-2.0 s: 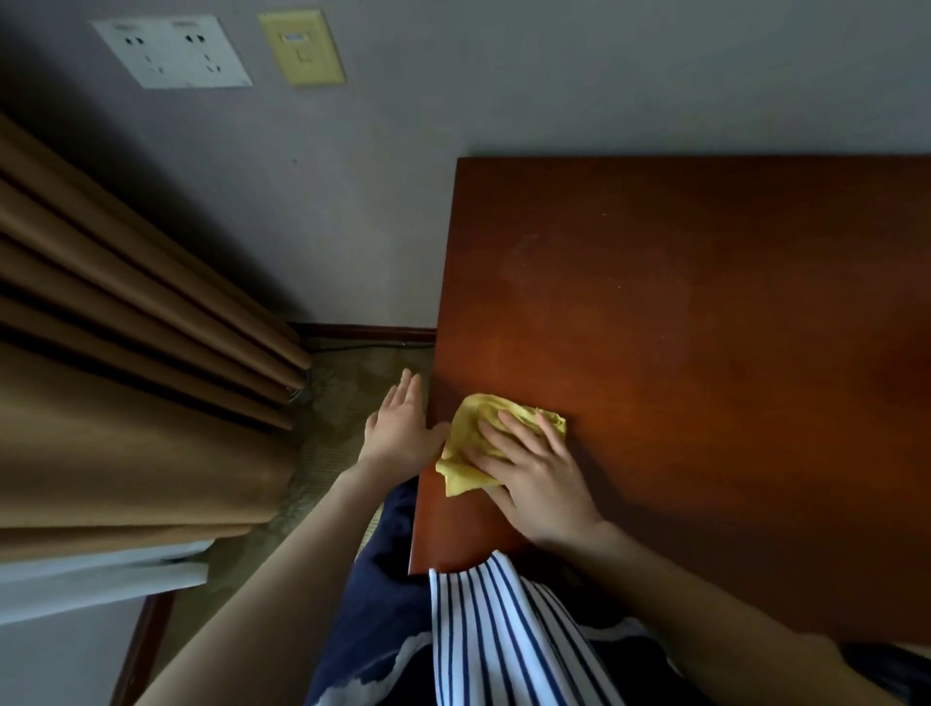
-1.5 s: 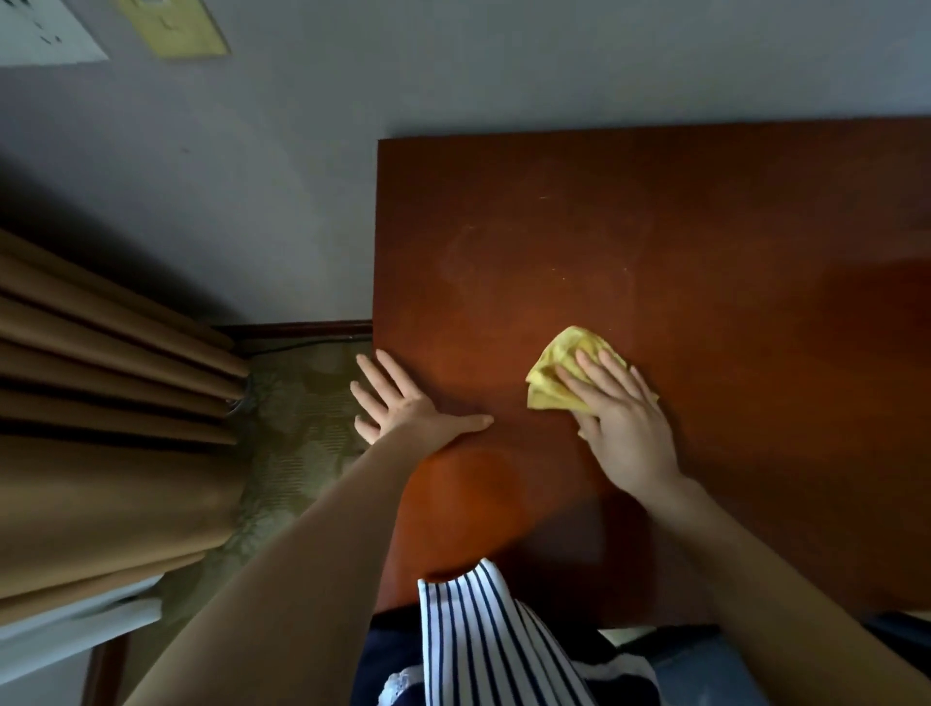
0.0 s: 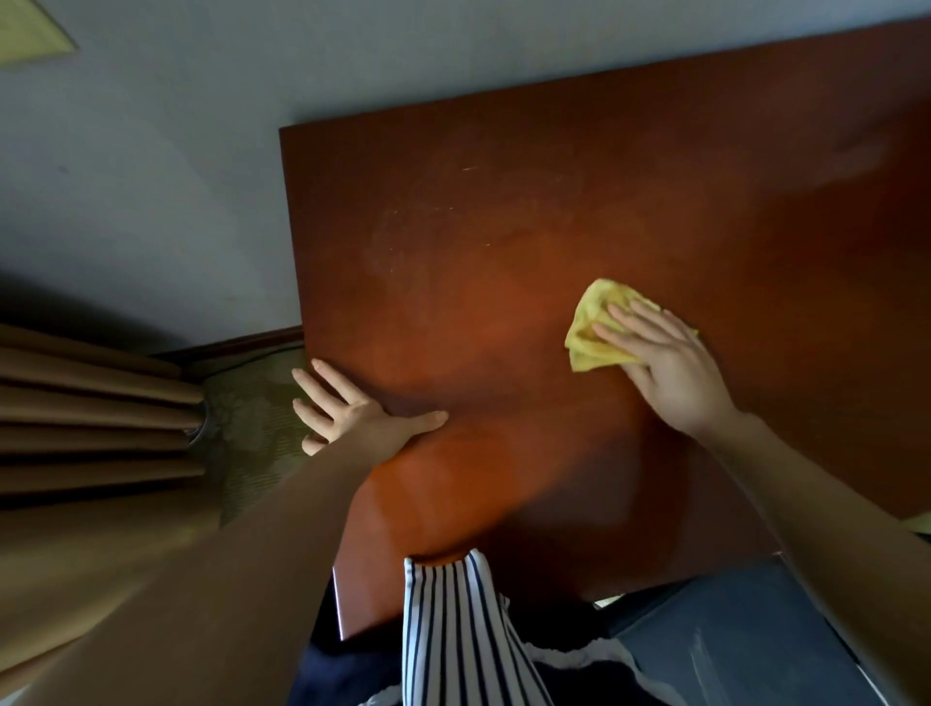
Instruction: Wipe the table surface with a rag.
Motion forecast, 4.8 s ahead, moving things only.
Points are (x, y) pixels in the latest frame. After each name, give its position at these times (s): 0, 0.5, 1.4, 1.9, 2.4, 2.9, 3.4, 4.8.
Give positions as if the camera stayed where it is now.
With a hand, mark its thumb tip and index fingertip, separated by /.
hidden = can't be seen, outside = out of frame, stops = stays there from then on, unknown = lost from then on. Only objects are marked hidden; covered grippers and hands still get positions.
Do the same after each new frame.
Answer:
yellow rag: (615, 326) (608, 244) (596, 494) (626, 323) (484, 318) (467, 371) (395, 247) (439, 190)
left hand: (445, 410)/(321, 360) (452, 409)/(316, 357) (450, 411)/(317, 359) (453, 413)/(317, 358) (445, 409)/(310, 361) (398, 380)/(321, 310) (428, 389)/(329, 304) (443, 315)/(364, 229)
right hand: (617, 351)/(597, 320) (589, 271)/(589, 236) (604, 538)/(571, 491) (628, 358)/(610, 312) (459, 356)/(449, 313) (464, 411)/(446, 390) (397, 270)/(377, 244) (446, 214)/(426, 187)

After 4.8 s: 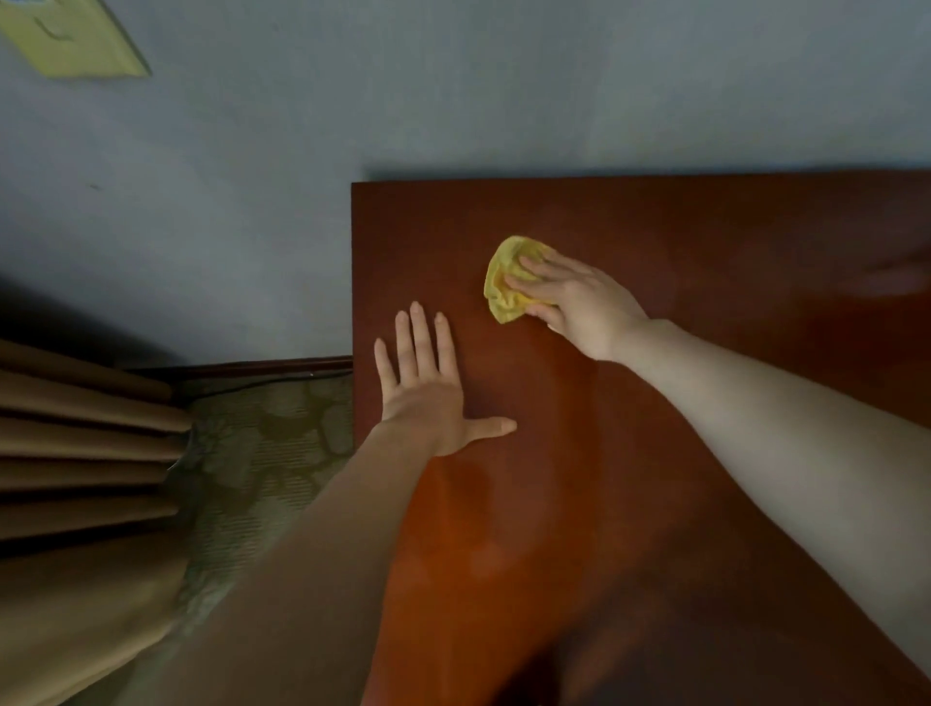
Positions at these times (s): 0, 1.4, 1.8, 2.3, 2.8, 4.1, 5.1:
yellow rag: (521, 278) (683, 248) (608, 224) (588, 376) (730, 274) (625, 239) (421, 193)
left hand: (514, 423)/(436, 312) (517, 441)/(436, 311) (520, 441)/(436, 310) (519, 440)/(437, 310) (522, 438)/(439, 307) (516, 440)/(439, 309) (474, 388)/(447, 313)
right hand: (526, 305)/(505, 271) (675, 274)/(674, 244) (582, 238)/(585, 209) (570, 404)/(557, 373) (721, 296)/(721, 262) (624, 263)/(613, 229) (397, 209)/(395, 175)

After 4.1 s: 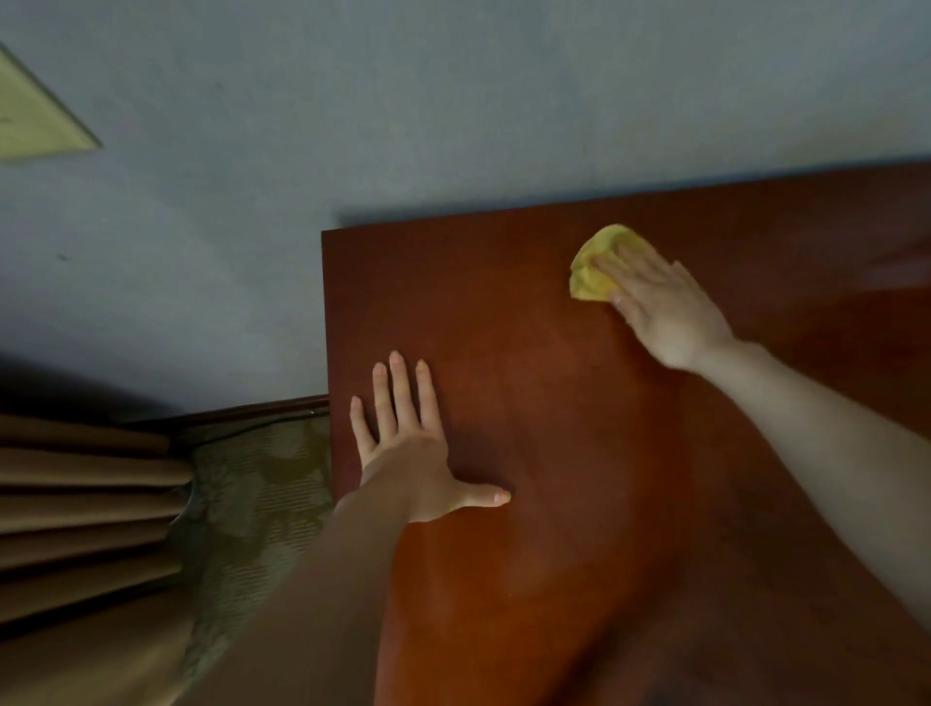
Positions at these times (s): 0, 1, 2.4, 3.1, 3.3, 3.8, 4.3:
yellow rag: (612, 265) (394, 235) (457, 585) (483, 256) (480, 218) (478, 387) (570, 499)
left hand: (511, 495)/(419, 358) (459, 446)/(428, 362) (441, 521)/(329, 445) (479, 516)/(334, 429) (482, 515)/(335, 428) (476, 537)/(335, 428) (466, 520)/(340, 424)
right hand: (613, 291)/(599, 254) (370, 255)/(367, 219) (468, 633)/(428, 596) (472, 279)/(461, 247) (460, 233)/(457, 206) (472, 433)/(445, 398) (591, 539)/(544, 507)

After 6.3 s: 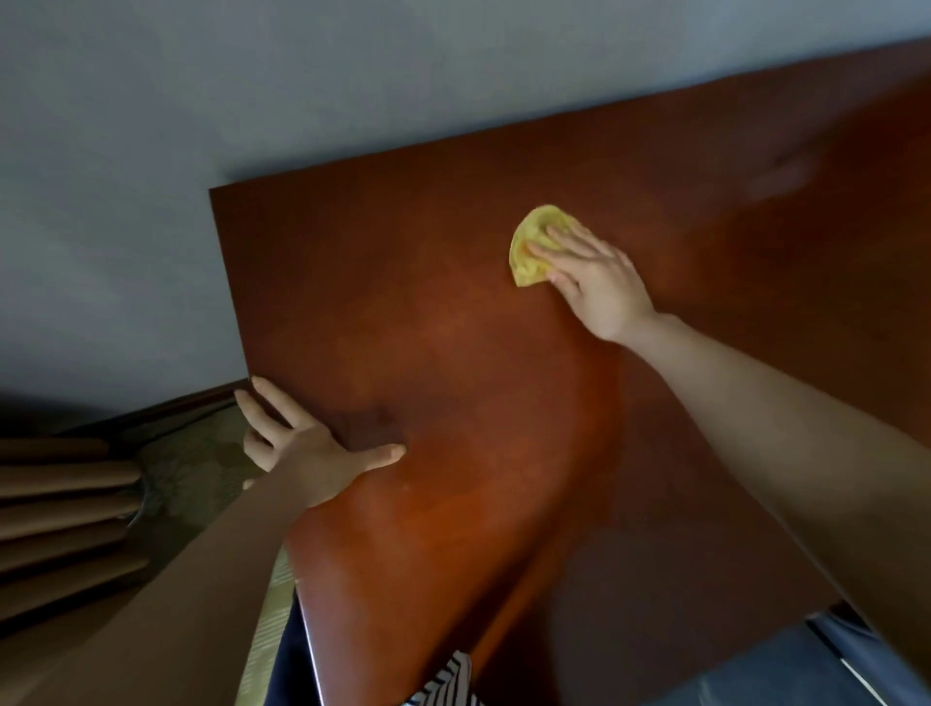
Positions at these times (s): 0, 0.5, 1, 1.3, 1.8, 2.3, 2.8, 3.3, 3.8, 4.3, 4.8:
yellow rag: (550, 246) (534, 159) (479, 334) (481, 469) (656, 562) (610, 513) outside (587, 673) (701, 472) (529, 360) (317, 579)
right hand: (552, 271)/(532, 239) (513, 179)/(513, 150) (462, 372)/(448, 338) (467, 513)/(446, 478) (674, 599)/(633, 562) (578, 534)/(579, 485) outside outside/(556, 659) (694, 503)/(684, 458) (503, 388)/(492, 344) (298, 647)/(268, 619)

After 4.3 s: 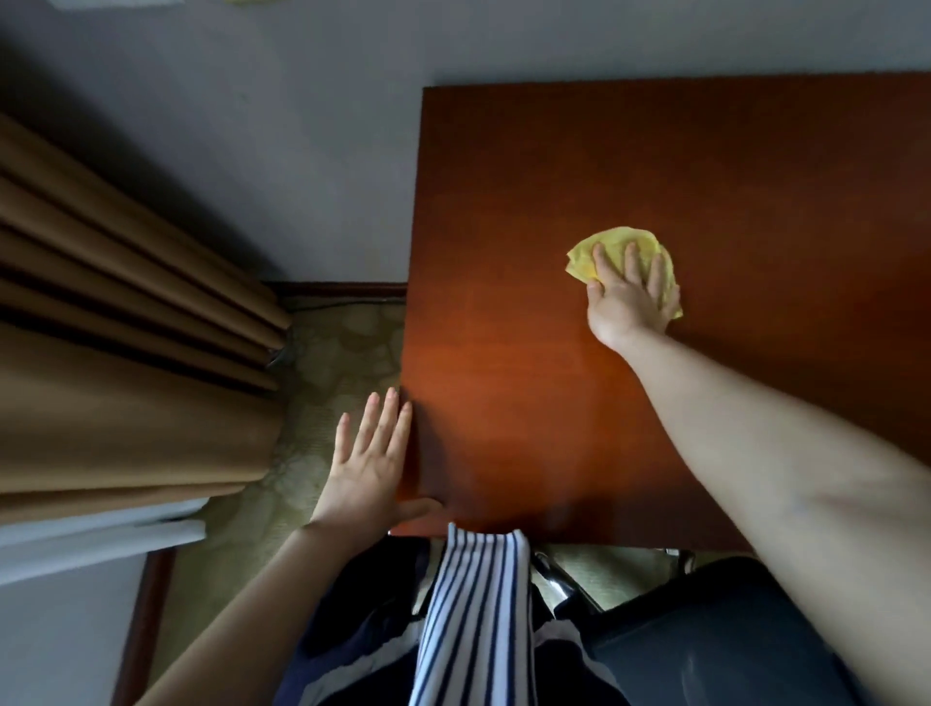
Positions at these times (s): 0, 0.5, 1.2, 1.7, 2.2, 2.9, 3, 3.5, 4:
yellow rag: (624, 265) (417, 357) (595, 446) (542, 272) (444, 368) (730, 499) (787, 491) (826, 357) (583, 374)
left hand: (442, 495)/(402, 391) (353, 451)/(326, 390) (438, 488)/(401, 381) (427, 488)/(395, 401) (378, 445)/(344, 383) (507, 480)/(483, 363) (510, 475)/(486, 366) (511, 466)/(489, 364) (503, 405)/(492, 355)
right hand: (594, 281)/(597, 247) (393, 390)/(377, 373) (598, 483)/(575, 452) (530, 283)/(520, 257) (413, 411)/(407, 377) (701, 524)/(701, 497) (762, 512)/(763, 488) (778, 349)/(804, 323) (558, 409)/(548, 389)

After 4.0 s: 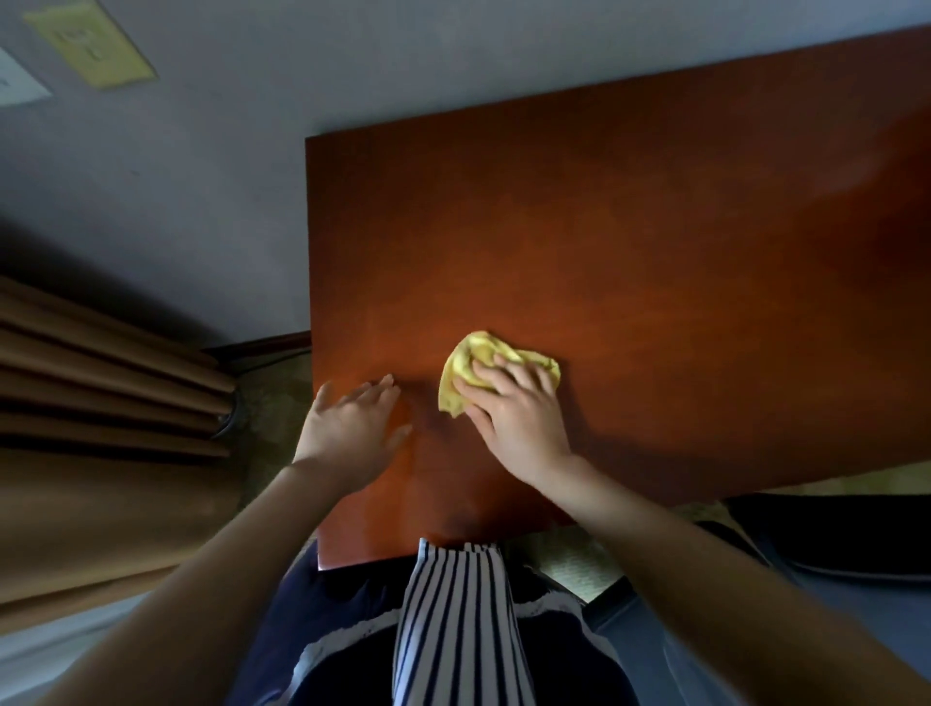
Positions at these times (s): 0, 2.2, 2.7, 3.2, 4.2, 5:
yellow rag: (490, 373) hidden (587, 134) (371, 140) (691, 286) (678, 444)
left hand: (414, 417)/(401, 371) (424, 308)/(374, 231) (432, 307)/(382, 221) (428, 304)/(378, 219) (496, 380)/(492, 282) (528, 488)/(583, 370)

